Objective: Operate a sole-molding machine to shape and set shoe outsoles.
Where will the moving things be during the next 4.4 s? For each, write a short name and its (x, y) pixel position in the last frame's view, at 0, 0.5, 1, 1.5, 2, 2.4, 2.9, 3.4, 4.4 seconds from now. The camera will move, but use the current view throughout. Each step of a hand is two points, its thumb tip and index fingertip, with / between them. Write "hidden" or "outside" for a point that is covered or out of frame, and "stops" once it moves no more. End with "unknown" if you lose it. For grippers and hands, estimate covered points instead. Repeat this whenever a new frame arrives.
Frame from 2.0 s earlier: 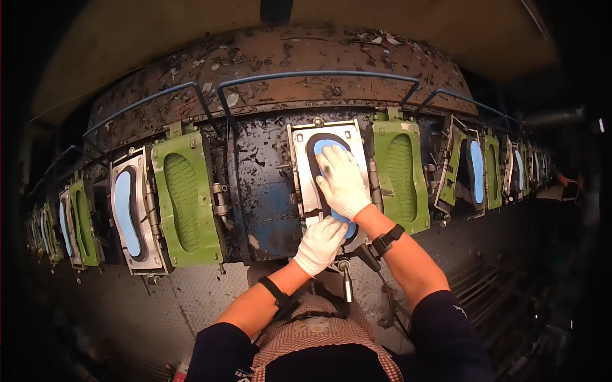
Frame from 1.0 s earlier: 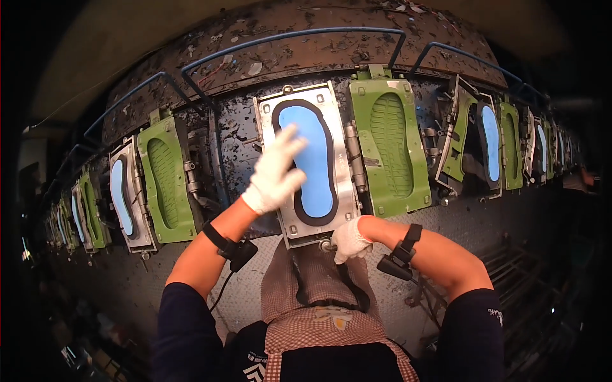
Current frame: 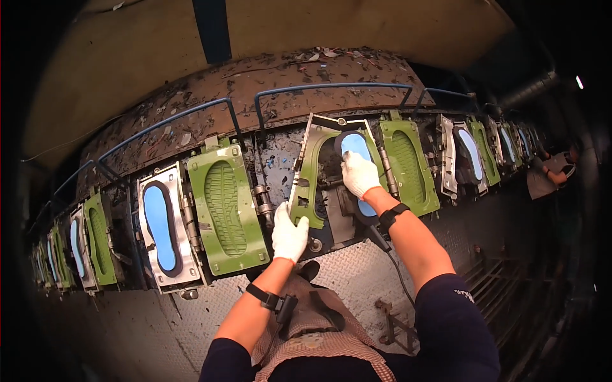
blue insole with black rim: (360, 172) (375, 176) (362, 174) (360, 181) (358, 182) (363, 183) (352, 182) (355, 187) (342, 196)
green hinged mold frame: (308, 174) (342, 185) stops
left hand: (306, 221)/(284, 204) (372, 229)/(329, 213) (367, 219)/(370, 208) (378, 232)/(372, 213) (373, 231)/(374, 214) (378, 229)/(381, 213) (373, 231)/(386, 209) (289, 191)/(301, 193) (360, 157)/(349, 151)
right hand: (344, 163)/(345, 158) (362, 160)/(364, 141) (377, 215)/(375, 206) (379, 210)/(376, 202) (338, 160)/(343, 149) (351, 159)/(353, 147) (388, 270)/(396, 269) (389, 215)/(386, 212) (450, 235)/(448, 233)

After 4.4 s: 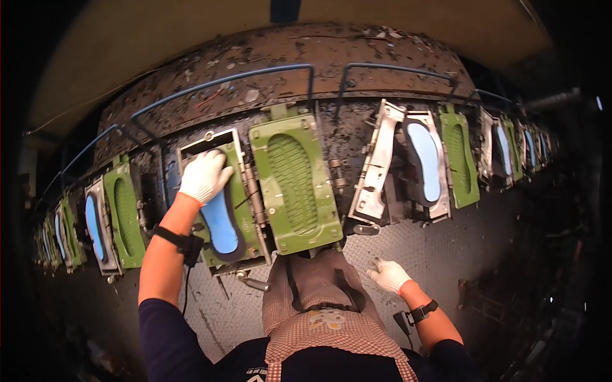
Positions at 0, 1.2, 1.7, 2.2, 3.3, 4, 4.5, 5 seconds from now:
blue insole with black rim: (425, 160) (425, 160) (421, 158) (421, 169) (418, 168) (415, 172) (412, 172) (421, 174)
silver hinged mold frame: (378, 162) (398, 171) (407, 174) stops
metal clamp lever: (363, 229) (363, 229) (363, 229) (363, 229) (432, 233) (442, 231) stops
left hand: (229, 169)/(220, 162) (415, 213)/(379, 198) (423, 196)/(423, 188) (425, 214)/(427, 201) (426, 193)/(435, 177) (362, 241)/(359, 239) (425, 151)/(416, 138) (421, 144)/(416, 131)
right hand: (369, 269)/(373, 263) (439, 129)/(434, 112) (427, 197)/(425, 186) (424, 176)/(425, 173) (435, 243)/(437, 239) (400, 135)/(396, 135) (436, 132)/(434, 139) (494, 170)/(494, 165)

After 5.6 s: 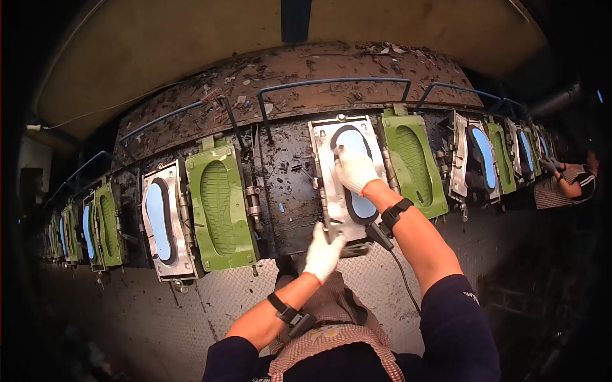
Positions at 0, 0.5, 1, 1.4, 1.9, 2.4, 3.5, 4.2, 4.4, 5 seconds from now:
blue insole with black rim: (356, 172) (358, 175) (356, 171) (358, 175) (358, 172) (362, 171) (381, 170) stops
silver hinged mold frame: (330, 183) (334, 183) (345, 181) stops
silver hinged mold frame: (459, 156) (459, 156) (459, 156) (459, 156) (459, 156) (459, 156) (459, 156) (459, 156) (461, 153) (473, 160)
metal clamp lever: (381, 267) (381, 267) (381, 267) (381, 267) (381, 267) (384, 256) (413, 239) (413, 239) (413, 239) hidden
left hand: (341, 239)/(315, 221) (364, 227)/(342, 202) (361, 215)/(358, 210) (366, 234)/(370, 218) (367, 230)/(372, 214) (376, 237)/(383, 210) (286, 202)/(293, 199) (465, 232)/(466, 211) (460, 199)/(454, 182) (482, 196)/(462, 179)
right hand: (343, 161)/(341, 153) (354, 193)/(356, 170) (363, 200)/(367, 201) (338, 164)/(344, 147) (340, 149)/(348, 139) (379, 271)/(382, 272) (423, 195)/(426, 195) (469, 147)/(470, 137) (470, 144)/(468, 139) (482, 142)/(482, 128)

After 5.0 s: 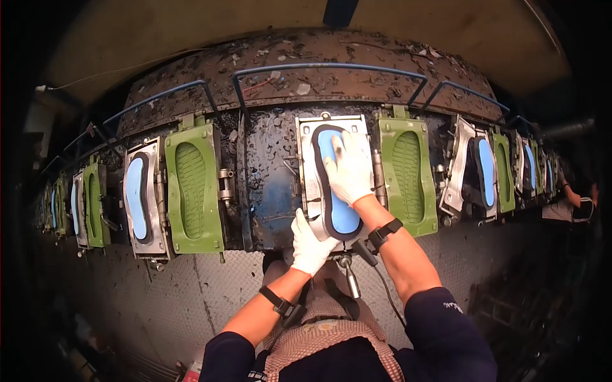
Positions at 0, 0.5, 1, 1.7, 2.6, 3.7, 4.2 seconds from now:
blue insole with black rim: (338, 181) (336, 169) (332, 179) (329, 175) (346, 180) stops
blue insole with black rim: (487, 172) (487, 172) (487, 172) (487, 172) (487, 172) (484, 167) (478, 161)
silver hinged mold frame: (457, 165) (457, 165) (457, 165) (457, 165) (457, 165) (468, 169) (477, 167)
left hand: (335, 236)/(293, 208) (328, 223)/(329, 214) (339, 237)/(342, 222) (336, 247)/(348, 222) (260, 192)/(252, 184) (471, 205)/(452, 184) (478, 197)/(477, 190)
right hand: (327, 154)/(335, 131) (338, 219)/(339, 212) (319, 164)/(319, 153) (351, 259)/(345, 260) (466, 183)/(467, 173) (471, 167)/(474, 153) (479, 190)/(478, 188)

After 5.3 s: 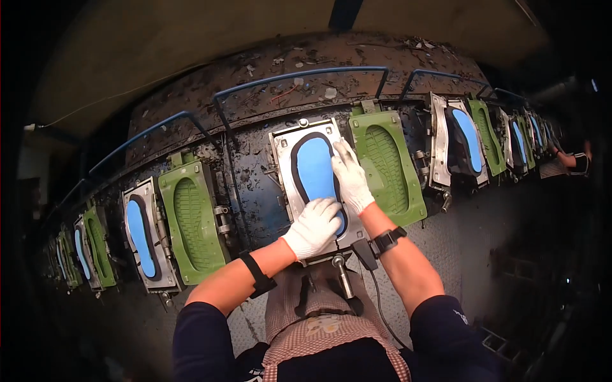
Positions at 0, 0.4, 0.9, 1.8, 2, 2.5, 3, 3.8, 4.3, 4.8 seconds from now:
silver hinged mold frame: (439, 141) (439, 141) (439, 141) (439, 141) (439, 141) (445, 142) (461, 143) stops
metal clamp lever: (343, 278) (351, 260) (354, 262) (354, 262) (354, 262) (354, 262) hidden hidden hidden hidden
metal clamp lever: hidden hidden hidden (422, 208) (422, 208) (422, 208) (422, 208) (422, 208) (422, 208) (465, 208)
left hand: (332, 235)/(341, 217) (339, 244)/(348, 205) (263, 217)/(270, 221) (331, 236)/(327, 223) (419, 237)/(417, 217) (446, 184)/(423, 172) (469, 178)/(457, 159) (473, 183)/(474, 169) (473, 183)/(478, 169) (424, 132)/(414, 128)
right hand: (328, 169)/(331, 154) (350, 271)/(351, 269) (350, 249)/(350, 242) (408, 257)/(403, 252) (457, 193)/(455, 189) (454, 125)/(453, 124) (462, 133)/(461, 118) (464, 133)/(463, 129) (482, 161)/(477, 154) (483, 201)/(483, 198)

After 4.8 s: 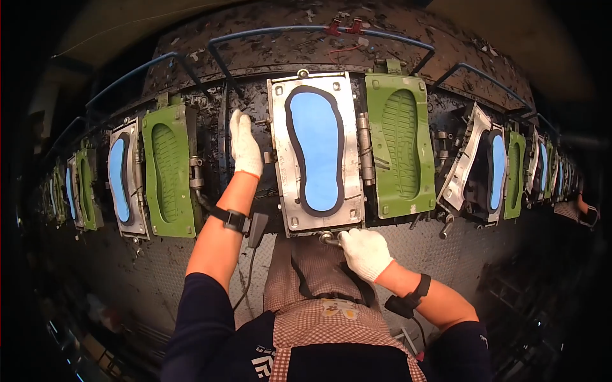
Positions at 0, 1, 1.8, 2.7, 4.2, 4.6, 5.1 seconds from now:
silver hinged mold frame: (465, 157) (470, 162) (497, 181) stops
left hand: (247, 125)/(253, 117) (452, 204)/(437, 183) (491, 202)/(493, 196) (485, 219)/(494, 208) (529, 201)/(531, 190) (533, 201)/(522, 186) (536, 192)/(542, 184)
right hand: (344, 246)/(347, 242) (487, 157)/(485, 151) (493, 199)/(495, 190) (486, 154)/(490, 143) (537, 159)/(540, 155) (541, 158)/(538, 155) (544, 180)/(542, 170)

